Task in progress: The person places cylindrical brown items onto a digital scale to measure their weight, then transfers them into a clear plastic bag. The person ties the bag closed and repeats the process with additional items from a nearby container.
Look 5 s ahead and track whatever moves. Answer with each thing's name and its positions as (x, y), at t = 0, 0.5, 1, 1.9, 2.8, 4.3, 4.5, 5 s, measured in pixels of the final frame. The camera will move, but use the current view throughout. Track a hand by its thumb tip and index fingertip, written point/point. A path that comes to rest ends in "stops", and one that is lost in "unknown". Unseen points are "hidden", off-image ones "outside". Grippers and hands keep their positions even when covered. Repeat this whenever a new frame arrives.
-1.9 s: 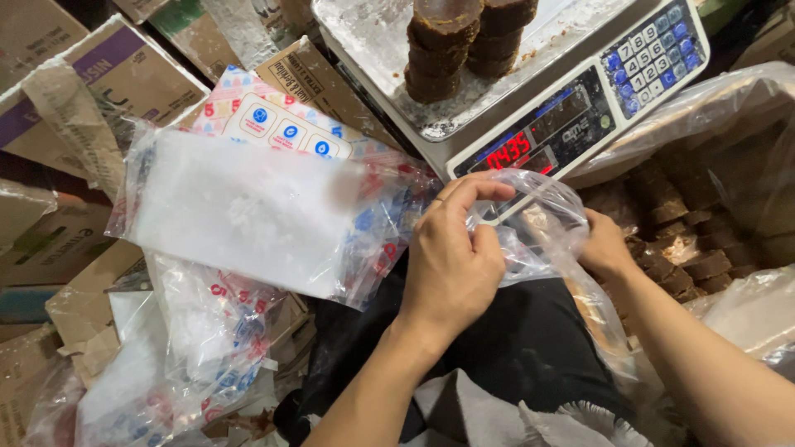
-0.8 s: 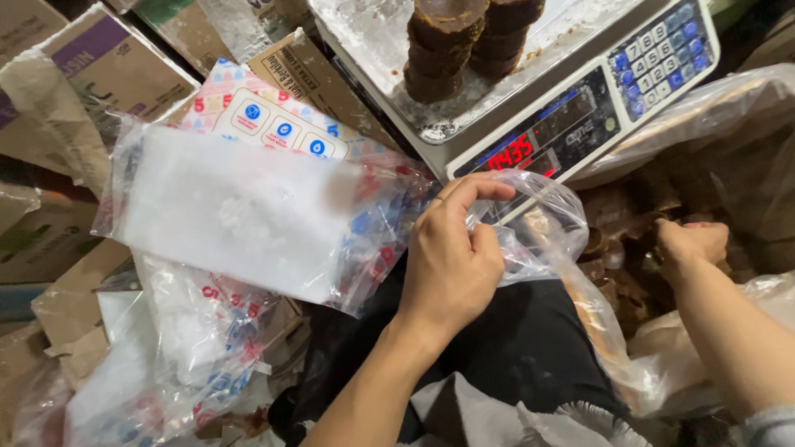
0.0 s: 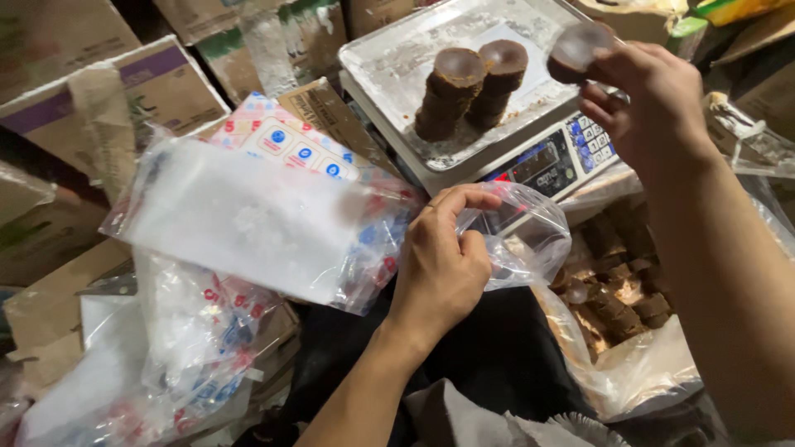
clear plastic bag: (519, 235) (475, 239) (476, 247) (472, 254) (526, 236) (528, 240) (527, 240) (513, 246)
smooth brown sugar disc: (579, 52) (505, 48) stops
dimpled brown sugar cylinder: (458, 71) (458, 71) (458, 71) (463, 69) (604, 228) hidden hidden hidden
left hand: (463, 231)/(488, 205) (420, 237)/(445, 210) (416, 246)/(444, 217) (412, 248)/(437, 224) (476, 225)/(500, 203) (483, 229)/(503, 215) (481, 230)/(502, 215) (461, 237)/(484, 217)
right hand: (614, 56)/(610, 51) (544, 45)/(545, 45) (580, 38)/(580, 32) (472, 106)/(443, 15) (575, 230)/(617, 202) (645, 300)/(684, 301) (645, 287)/(683, 289) (625, 248)/(654, 231)

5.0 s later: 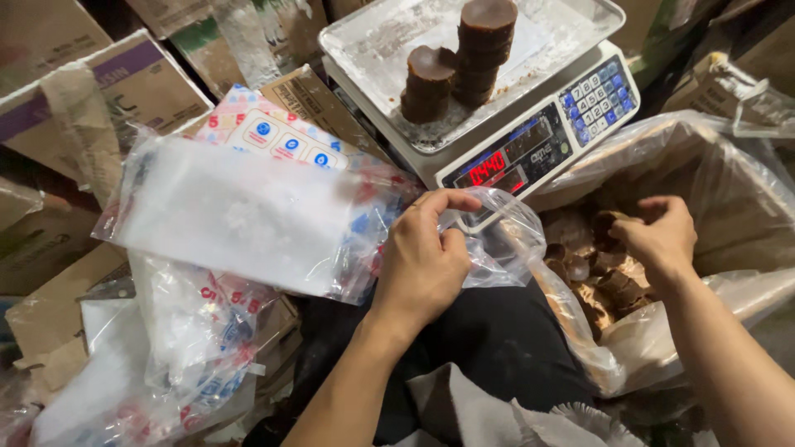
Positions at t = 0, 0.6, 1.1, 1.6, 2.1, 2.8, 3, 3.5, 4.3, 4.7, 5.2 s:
clear plastic bag: (499, 236) (443, 244) (428, 248) (431, 251) (435, 255) (431, 250) (443, 251) (491, 249) (502, 242) (493, 238) (496, 247)
rough thick brown sugar cylinder: (611, 230) (444, 30) (417, 61) (419, 65) (419, 65) (430, 64) (443, 76) (612, 208) hidden hidden hidden
thin brown sugar disc: hidden hidden hidden hidden hidden hidden hidden hidden hidden (563, 256) (574, 236)
left hand: (444, 229)/(468, 207) (381, 236)/(406, 207) (368, 243)/(393, 217) (368, 246)/(394, 218) (371, 250)/(398, 222) (371, 247)/(393, 221) (384, 245)/(406, 219) (437, 239)/(461, 217) (453, 231)/(472, 214) (443, 230)/(464, 211) (447, 238)/(469, 218)
right hand: (618, 228)/(648, 209) (463, 46)/outside (440, 88)/(424, 50) (551, 74)/(560, 40) (512, 86)/(531, 35) (451, 110)/(420, 26) (463, 119)/(434, 37) (608, 224)/(618, 173) (565, 259)/(574, 254) (573, 250)/(581, 252) (593, 235)/(590, 236)

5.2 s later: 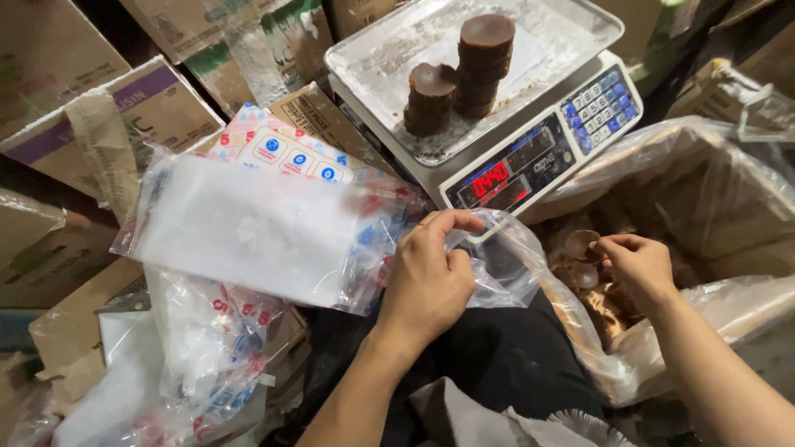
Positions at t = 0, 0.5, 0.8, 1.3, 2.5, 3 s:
clear plastic bag: (501, 258) (468, 268) (438, 267) (437, 267) (448, 270) (458, 266)
thin brown sugar disc: (581, 246) (525, 90) (434, 61) (434, 66) (438, 68) (453, 68)
left hand: (452, 250)/(473, 230) (412, 259)/(437, 232) (378, 260)/(401, 233) (376, 262)/(400, 235) (390, 264)/(412, 238) (400, 260)/(423, 235)
right hand: (600, 244)/(598, 245) (554, 85)/(545, 90) (448, 53)/(455, 62) (518, 71)/(523, 70) (413, 86)/(460, 58) (435, 80)/(482, 48)

